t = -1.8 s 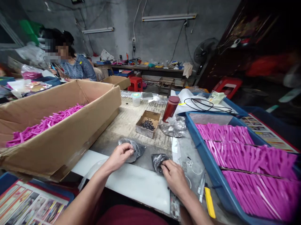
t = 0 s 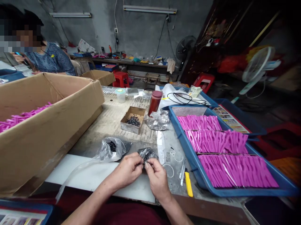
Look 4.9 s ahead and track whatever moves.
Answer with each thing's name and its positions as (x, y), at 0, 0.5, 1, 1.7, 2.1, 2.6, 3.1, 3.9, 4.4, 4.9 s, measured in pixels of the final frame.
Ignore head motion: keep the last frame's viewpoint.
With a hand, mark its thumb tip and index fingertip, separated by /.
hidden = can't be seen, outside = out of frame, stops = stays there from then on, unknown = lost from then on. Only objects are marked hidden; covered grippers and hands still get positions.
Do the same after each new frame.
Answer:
left hand: (140, 164)/(141, 172) (142, 166)/(141, 170) (142, 162)/(141, 165) (143, 164)/(143, 166) (142, 164)/(143, 167) (143, 164)/(143, 168) (142, 166)/(142, 169) (143, 166)/(143, 171) (143, 167)/(143, 172) (144, 168)/(143, 174)
right hand: (146, 164)/(145, 166) (146, 163)/(145, 167) (147, 163)/(146, 168) (146, 165)/(145, 169) (147, 165)/(145, 170) (146, 165)/(146, 172) stops

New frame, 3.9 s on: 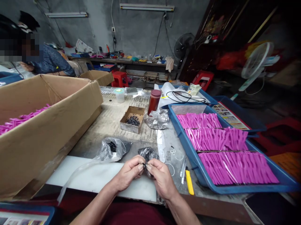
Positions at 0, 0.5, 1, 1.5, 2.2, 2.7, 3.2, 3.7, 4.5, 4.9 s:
small black plastic clip: (144, 165) (144, 166) (145, 166) (138, 151) (127, 125) hidden hidden hidden hidden hidden
small black plastic clip: hidden hidden hidden hidden hidden hidden hidden hidden (133, 155) (140, 157)
left hand: (143, 166)/(144, 171) (143, 167)/(143, 172) (144, 168)/(144, 174) (138, 153)/(136, 157) (127, 128)/(129, 130) (115, 149)/(117, 153) (113, 150)/(116, 153) (115, 147)/(115, 149) (133, 155)/(133, 156) (141, 158)/(141, 159)
right hand: (148, 165)/(150, 172) (147, 165)/(148, 171) (147, 166)/(149, 171) (151, 159)/(149, 162) (148, 160)/(146, 161) (148, 158)/(146, 161) (149, 158)/(147, 162) (150, 158)/(147, 161) (150, 160)/(147, 157) (151, 159)/(149, 157)

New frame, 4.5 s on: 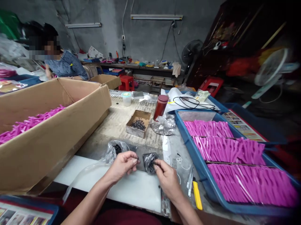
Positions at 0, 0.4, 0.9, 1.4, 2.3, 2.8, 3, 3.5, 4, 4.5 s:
small black plastic clip: (139, 159) (145, 162) (151, 165) (152, 165) stops
left hand: (139, 159)/(138, 160) (147, 164)/(147, 164) (151, 166)/(150, 164) (151, 166)/(151, 165) (152, 167)/(151, 170) stops
right hand: (156, 166)/(152, 163) (156, 165)/(155, 163) (154, 169)/(153, 166) (153, 168)/(153, 165) (154, 168)/(154, 165) (154, 170)/(153, 165) (154, 170)/(154, 166) (153, 172)/(154, 168) (154, 169)/(155, 164) (152, 170)/(155, 164)

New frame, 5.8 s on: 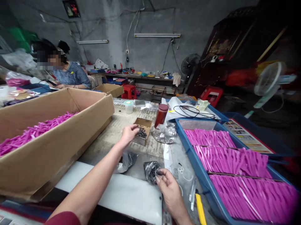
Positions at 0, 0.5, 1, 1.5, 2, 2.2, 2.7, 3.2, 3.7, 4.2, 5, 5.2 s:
small black plastic clip: hidden hidden hidden hidden hidden hidden hidden (125, 154) (145, 165) (149, 173) stops
tiny dark pin: hidden hidden hidden hidden hidden hidden hidden (154, 171) (146, 176) (150, 177) (152, 174) (152, 174)
left hand: (140, 129)/(141, 128) (120, 160)/(119, 164) (121, 158)/(122, 161) (121, 158)/(123, 161) (119, 159)/(124, 160) (120, 156)/(123, 159) (120, 156)/(124, 154) (127, 156)/(126, 154) (147, 168)/(145, 164) (148, 174)/(150, 179) (150, 172)/(149, 170) (150, 171)/(149, 171)
right hand: (156, 177)/(156, 172) (158, 176)/(157, 174) (159, 173)/(157, 173) (155, 174)/(153, 176) (157, 173)/(154, 175) (158, 173)/(155, 175) (158, 175)/(152, 172) (157, 175)/(151, 171) (147, 181)/(143, 177) (149, 180)/(146, 174) (152, 178)/(149, 172) (153, 178)/(150, 173)

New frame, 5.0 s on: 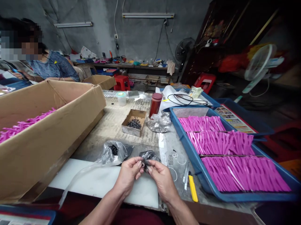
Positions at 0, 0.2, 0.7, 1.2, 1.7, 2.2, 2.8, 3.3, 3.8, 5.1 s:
left hand: (144, 162)/(144, 160) (144, 162)/(144, 162) (146, 163)/(144, 166) (148, 166)/(147, 164) (147, 167)/(145, 168) (145, 163)/(143, 166) (148, 166)/(147, 169) (148, 165)/(147, 170) (148, 166)/(147, 171) (148, 167)/(147, 172)
right hand: (147, 167)/(144, 162) (148, 167)/(144, 163) (149, 167)/(148, 163) (149, 168)/(147, 166) (148, 168)/(145, 162) (148, 166)/(149, 166) (150, 162)/(149, 165) (150, 163)/(149, 167) (149, 164)/(149, 168) (150, 164)/(150, 170)

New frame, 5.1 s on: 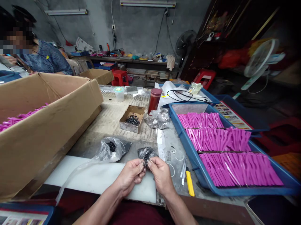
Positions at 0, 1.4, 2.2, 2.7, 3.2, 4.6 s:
small black plastic clip: (145, 162) (144, 163) (129, 115) hidden hidden hidden
left hand: (146, 164)/(145, 169) (147, 163)/(144, 168) (130, 116)/(131, 115) (113, 151)/(114, 155) (114, 150)/(116, 152) (113, 146)/(116, 143)
right hand: (148, 161)/(148, 166) (147, 163)/(146, 167) (153, 160)/(150, 158) (150, 157)/(146, 158) (148, 158)/(146, 160) (150, 160)/(147, 161)

